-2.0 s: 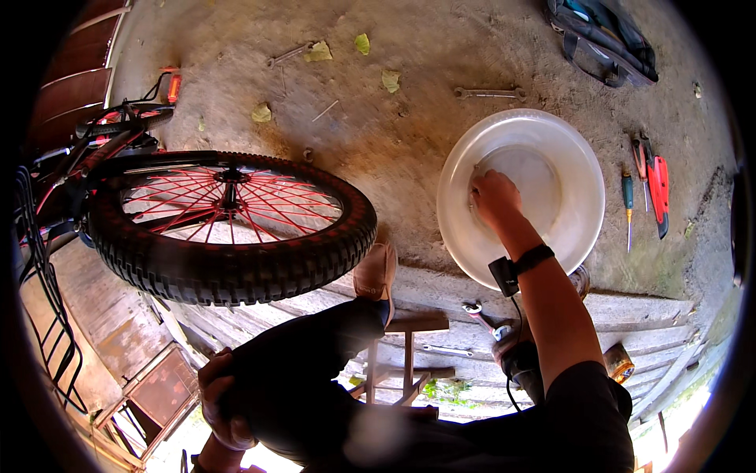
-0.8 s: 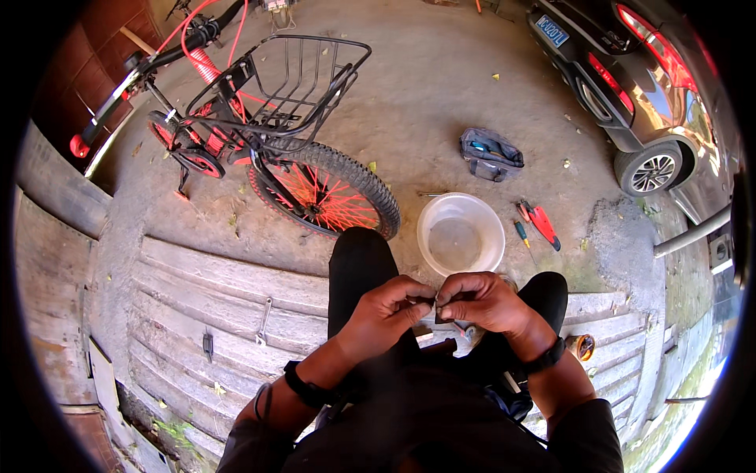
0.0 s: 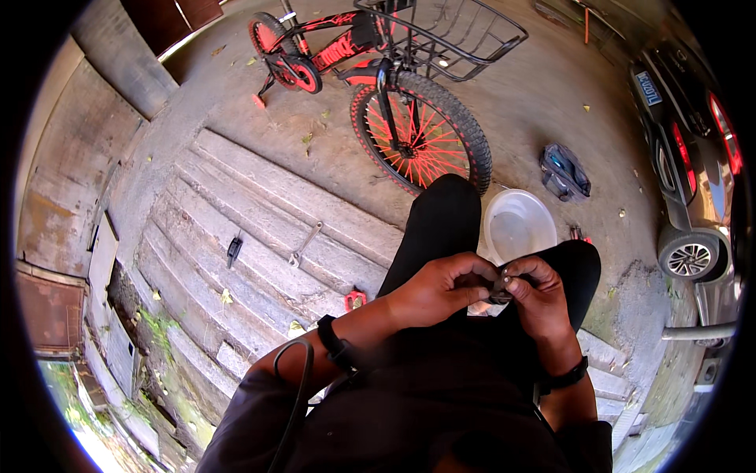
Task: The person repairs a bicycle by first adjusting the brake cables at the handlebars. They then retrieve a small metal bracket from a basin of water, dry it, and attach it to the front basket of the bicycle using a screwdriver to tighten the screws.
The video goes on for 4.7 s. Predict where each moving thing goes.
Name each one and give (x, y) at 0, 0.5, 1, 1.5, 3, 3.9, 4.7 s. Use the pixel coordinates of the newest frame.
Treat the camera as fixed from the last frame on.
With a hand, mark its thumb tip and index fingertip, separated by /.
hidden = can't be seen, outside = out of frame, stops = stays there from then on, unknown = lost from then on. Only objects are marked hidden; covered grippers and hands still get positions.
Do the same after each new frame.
small metal bracket plate with holes: (500, 291) (451, 267) (414, 204) (428, 197) (432, 39) stops
small silver screw: hidden hidden (436, 195) (448, 192) (470, 162) (470, 157) (468, 151)
left hand: (486, 294)/(495, 280) (443, 271)/(442, 264) (409, 210)/(409, 203) (422, 202)/(417, 191) (431, 33)/(422, 34) stops
right hand: (507, 284)/(510, 275) (470, 247)/(471, 241) (441, 197)/(436, 193) (452, 194)/(450, 189) (473, 163)/(471, 162) (473, 158)/(471, 157) (472, 152)/(469, 152)

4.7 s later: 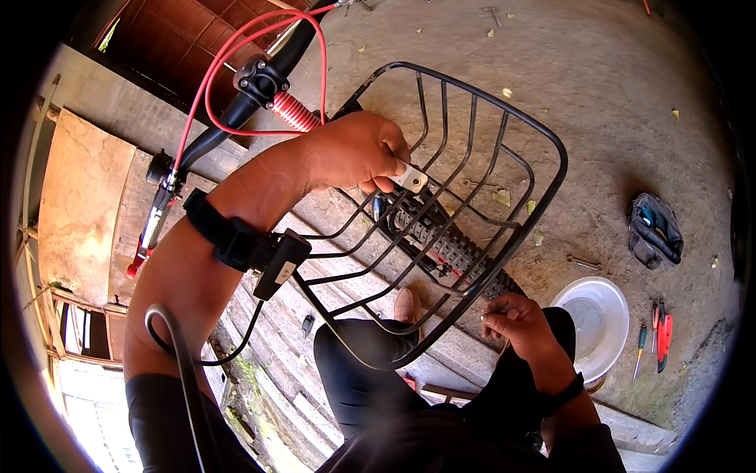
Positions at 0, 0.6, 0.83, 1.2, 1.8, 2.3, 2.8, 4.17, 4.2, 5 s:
small metal bracket plate with holes: (410, 177) (404, 198) (402, 198) (406, 198) (406, 199) (397, 203) stops
left hand: (403, 170)/(401, 168) (395, 191)/(394, 191) (391, 191)/(391, 191) (391, 190)/(395, 187) (391, 196)/(398, 182) (266, 338)/(268, 319) (427, 357)/(425, 341) (387, 310)/(391, 303) (387, 310)/(391, 303) (390, 316)/(394, 313)

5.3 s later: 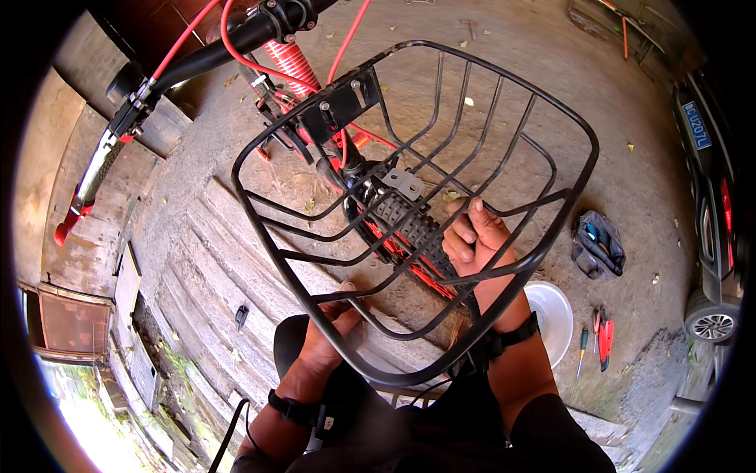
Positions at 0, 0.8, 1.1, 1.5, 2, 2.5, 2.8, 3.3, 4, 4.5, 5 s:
left hand: (362, 309)/(364, 301) (361, 303)/(367, 298) (360, 297)/(363, 290) (373, 254)/(379, 243) (375, 216)/(395, 207) (367, 216)/(385, 199) (365, 214)/(378, 201) (375, 225)/(390, 211) (384, 220)/(385, 202) (389, 226)/(389, 211) (389, 220)/(391, 208)
right hand: (479, 198)/(447, 208) (482, 200)/(451, 208) (483, 199)/(452, 210) (480, 197)/(470, 222) (478, 196)/(456, 214) (481, 195)/(471, 224) (482, 193)/(475, 228) (480, 201)/(453, 215) (470, 199)/(447, 213) (466, 199)/(442, 210) (511, 248)/(501, 238)

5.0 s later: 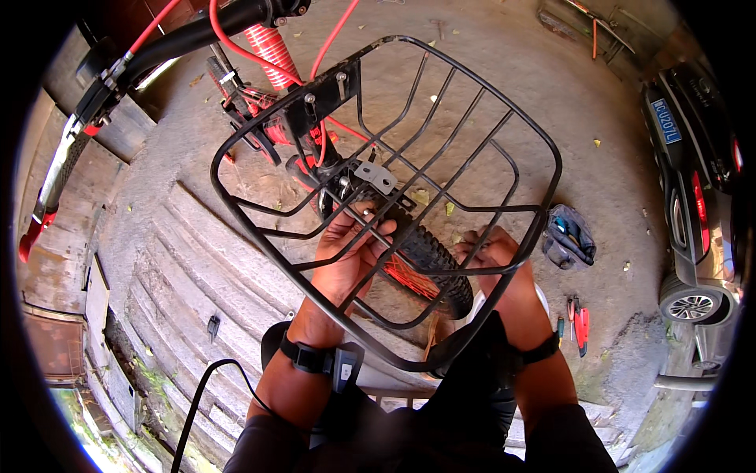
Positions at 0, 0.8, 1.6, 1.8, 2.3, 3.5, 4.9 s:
small silver screw: hidden hidden hidden hidden (440, 143) (372, 233) hidden
small silver nut: (367, 213) hidden hidden hidden (212, 248) (368, 240) hidden
red and black bicycle with wire basket: (333, 169) (321, 167) (315, 168) stops
left hand: (367, 220)/(368, 207) (362, 213)/(369, 204) (357, 219)/(357, 211) (331, 223)/(332, 215) (212, 258)/(210, 249) (382, 247)/(354, 217) (243, 255)/(242, 255)
right hand: (491, 243)/(480, 233) (523, 123)/(504, 126) (436, 162)/(427, 157) (445, 140)/(439, 140) (461, 141)/(431, 140) (412, 235)/(406, 216) (408, 171)/(415, 155)

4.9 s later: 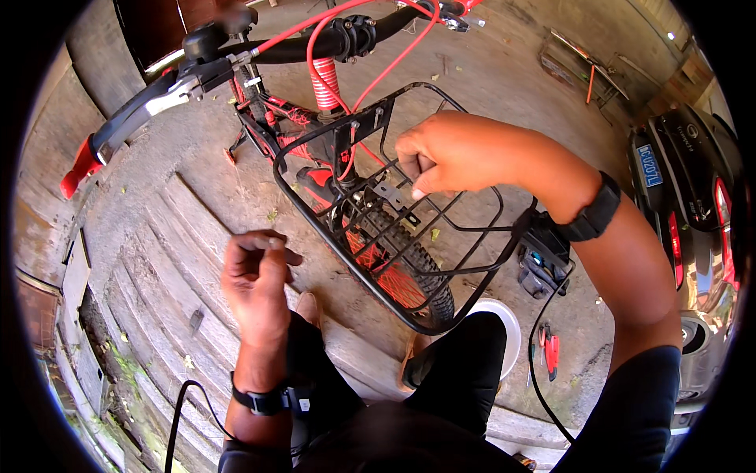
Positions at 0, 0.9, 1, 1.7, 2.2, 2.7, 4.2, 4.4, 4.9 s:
left hand: (274, 245)/(273, 244) (368, 255)/(368, 249) (368, 254)/(368, 246) (365, 251)/(367, 243) (367, 253)/(363, 250) (371, 252)/(365, 251) stops
right hand: (422, 194)/(427, 182) (405, 205)/(402, 191) (406, 207)/(404, 192) (404, 205)/(405, 189) (407, 210)/(405, 197) (407, 201)/(387, 184) (398, 207)/(392, 181) stops

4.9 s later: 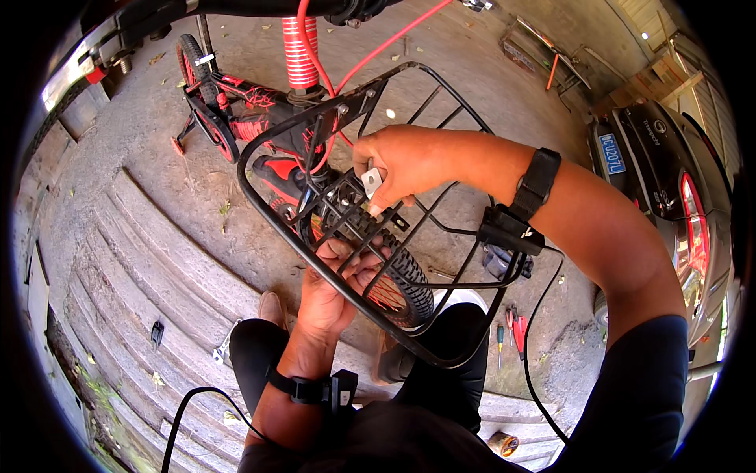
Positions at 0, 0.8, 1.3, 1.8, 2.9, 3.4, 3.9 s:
small metal bracket plate with holes: (372, 182) (391, 198) stops
right hand: (380, 210)/(373, 178) (407, 223)/(384, 197) (408, 219)/(385, 196) (411, 222)/(389, 197) (405, 226)/(386, 195) (410, 225)/(395, 183) (411, 224)/(392, 190)

